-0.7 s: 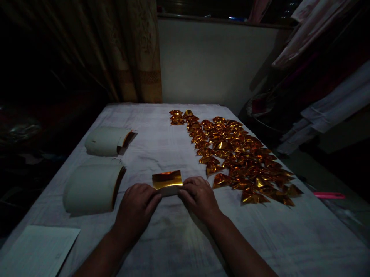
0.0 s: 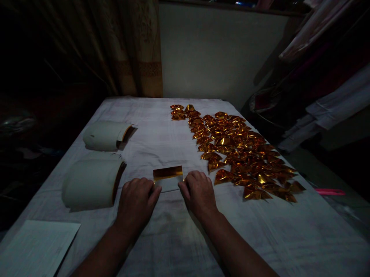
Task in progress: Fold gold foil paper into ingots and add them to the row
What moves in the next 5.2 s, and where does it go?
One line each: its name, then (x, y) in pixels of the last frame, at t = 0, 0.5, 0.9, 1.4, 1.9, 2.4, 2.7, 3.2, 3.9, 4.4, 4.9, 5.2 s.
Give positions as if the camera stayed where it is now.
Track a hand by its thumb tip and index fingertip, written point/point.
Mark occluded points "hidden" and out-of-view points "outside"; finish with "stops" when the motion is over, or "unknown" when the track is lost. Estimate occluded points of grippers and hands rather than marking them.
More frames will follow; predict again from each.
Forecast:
gold foil paper sheet: (168, 179) (168, 178) (168, 178) (167, 180) (168, 179) (168, 179) (168, 178) (169, 180) (172, 179) (173, 189) stops
left hand: (159, 187)/(152, 195) (171, 201)/(176, 191) (166, 206)/(170, 192) (159, 205)/(164, 193) (155, 204)/(159, 195) (157, 195)/(157, 192) (160, 190)/(156, 180) (159, 191)/(157, 185) (161, 194)/(162, 193) (158, 185)/(156, 176) unknown
right hand: (181, 182)/(185, 185) (183, 181)/(184, 178) (186, 181)/(183, 179) (169, 206)/(168, 186) (170, 208)/(170, 187) (181, 197)/(178, 183) (186, 192)/(185, 174) (185, 192)/(184, 176) (187, 189)/(187, 175) (190, 187)/(186, 190) (191, 182)/(189, 175) (188, 181)/(188, 168)

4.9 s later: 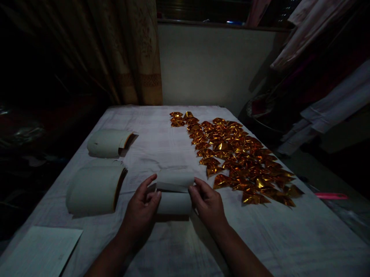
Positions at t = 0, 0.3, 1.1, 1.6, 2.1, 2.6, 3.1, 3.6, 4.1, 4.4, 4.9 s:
gold foil paper sheet: (175, 192) (173, 194) (173, 191) (173, 189) (171, 187) stops
right hand: (191, 188)/(188, 180) (188, 187)/(187, 174) (192, 204)/(182, 198) (184, 193)/(181, 195) (183, 189)/(184, 192) (183, 187)/(185, 191) (183, 186)/(185, 190) (184, 183)/(186, 182) (181, 204)/(177, 188) (180, 209)/(177, 190) (183, 211)/(184, 189)

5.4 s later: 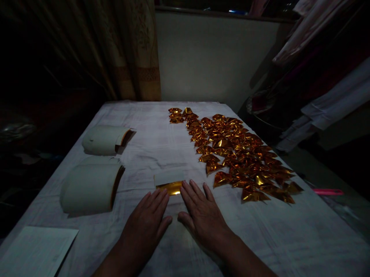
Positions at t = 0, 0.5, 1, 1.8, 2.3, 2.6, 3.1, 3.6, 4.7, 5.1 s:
left hand: (169, 215)/(171, 196) (159, 204)/(159, 204) (162, 201)/(167, 191) (158, 202)/(162, 200) (160, 196)/(161, 196) (159, 190)/(154, 195) (158, 189)/(152, 199) (156, 189)/(155, 187) (156, 218)/(159, 200) (152, 214)/(159, 200)
right hand: (177, 213)/(179, 188) (178, 212)/(178, 189) (176, 212)/(173, 191) (187, 198)/(181, 195) (183, 190)/(179, 190) (182, 188)/(182, 190) (182, 188)/(182, 191) (182, 188)/(183, 187) (177, 213)/(177, 189) (160, 217)/(159, 192)

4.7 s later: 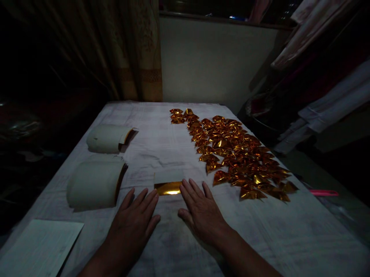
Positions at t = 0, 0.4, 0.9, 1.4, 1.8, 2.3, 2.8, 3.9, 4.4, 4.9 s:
left hand: (157, 213)/(161, 197) (154, 210)/(160, 197) (157, 211)/(161, 195) (168, 199)/(172, 195) (169, 196)/(169, 198) (166, 193)/(167, 195) (165, 190)/(163, 194) stops
right hand: (177, 209)/(178, 187) (162, 213)/(161, 189) (179, 207)/(180, 186) (182, 194)/(178, 182) (173, 196)/(170, 193) (173, 194)/(173, 196) (175, 190)/(177, 194) (176, 188)/(178, 192) (178, 189)/(177, 191) (179, 191)/(178, 192)

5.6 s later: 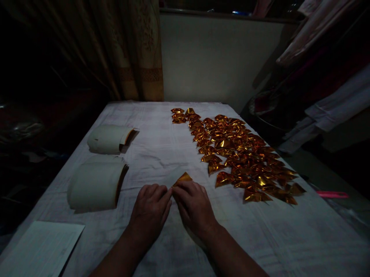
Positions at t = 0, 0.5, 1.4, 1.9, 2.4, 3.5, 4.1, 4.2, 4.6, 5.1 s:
left hand: (168, 200)/(175, 192) (165, 197)/(172, 190) (162, 203)/(167, 195) (163, 204)/(168, 196) (164, 203)/(166, 195) (163, 206)/(170, 195) (175, 196)/(176, 193) (175, 194)/(178, 192) (166, 194)/(172, 195) (171, 206)/(177, 198)
right hand: (179, 195)/(173, 191) (174, 210)/(168, 197) (172, 210)/(168, 197) (171, 209)/(168, 196) (170, 207)/(168, 194) (185, 200)/(176, 190) (191, 199)/(183, 191) (190, 200)/(182, 190) (190, 194)/(183, 191) (186, 197)/(183, 195)

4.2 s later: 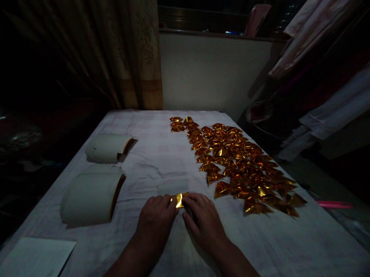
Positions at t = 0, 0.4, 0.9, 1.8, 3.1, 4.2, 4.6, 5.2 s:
left hand: (173, 206)/(176, 203) (164, 206)/(170, 207) (169, 219)/(176, 211) (168, 220)/(179, 208) (169, 217)/(178, 207) (175, 223)/(179, 213) (176, 226)/(180, 217) (175, 225)/(179, 217)
right hand: (188, 212)/(180, 201) (189, 206)/(182, 202) (185, 209)/(181, 206) (181, 202)/(185, 204) (186, 196)/(184, 198) (181, 200)/(182, 196) (179, 197)/(183, 195) (177, 195)/(182, 193)

